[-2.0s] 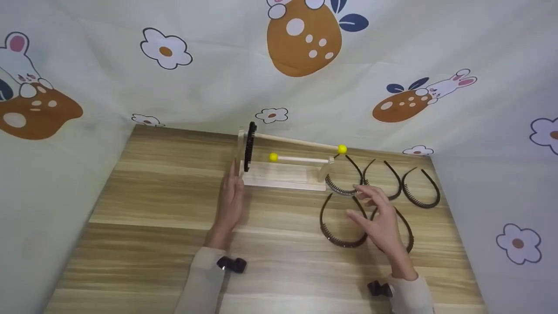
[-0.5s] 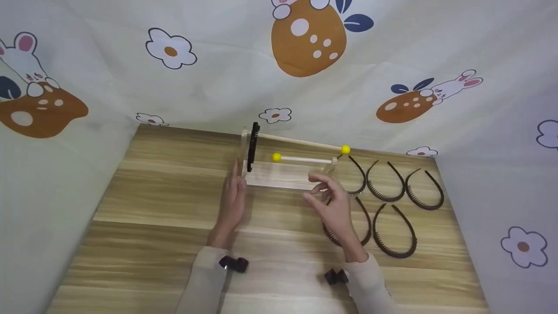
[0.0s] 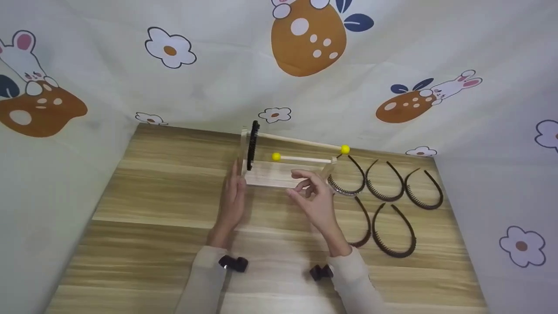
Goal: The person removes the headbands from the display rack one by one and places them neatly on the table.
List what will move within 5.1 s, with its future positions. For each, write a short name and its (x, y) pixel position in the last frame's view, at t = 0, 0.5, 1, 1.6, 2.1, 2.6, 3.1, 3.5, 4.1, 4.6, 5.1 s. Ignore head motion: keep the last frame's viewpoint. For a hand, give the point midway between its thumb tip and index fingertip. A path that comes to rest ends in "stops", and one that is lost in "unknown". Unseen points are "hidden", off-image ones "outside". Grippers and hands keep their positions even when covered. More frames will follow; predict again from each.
black toothed headband: (252, 145) (252, 145) (252, 145) (252, 145) (253, 144) (253, 143) (260, 139) (263, 136) (275, 134) (290, 132) (305, 131)
right hand: (286, 183) (272, 174) (264, 165) (250, 157) (246, 155) (248, 155) (255, 151) (261, 148) (276, 146) (291, 144) (307, 143)

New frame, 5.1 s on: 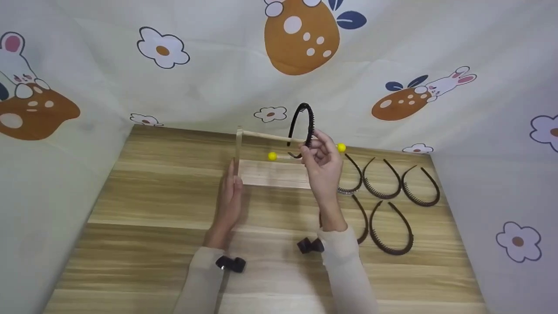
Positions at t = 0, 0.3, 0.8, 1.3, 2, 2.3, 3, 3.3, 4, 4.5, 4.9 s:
black toothed headband: (301, 130) (309, 131) (320, 132) (334, 133) (353, 134) (356, 134) (368, 150) (374, 159) (386, 179) (407, 185) (410, 198)
right hand: (303, 141) (310, 141) (323, 141) (337, 141) (356, 143) (358, 145) (366, 163) (376, 173) (395, 194) (409, 213) (414, 226)

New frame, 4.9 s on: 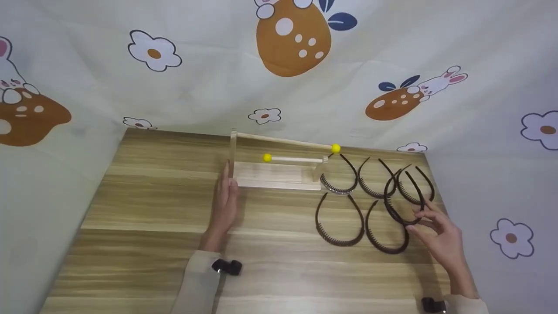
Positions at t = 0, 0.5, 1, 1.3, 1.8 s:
black toothed headband: (405, 197) (414, 211) (426, 224) (429, 229) (432, 230)
right hand: (409, 225) (421, 238) (432, 249) (438, 253) (440, 255)

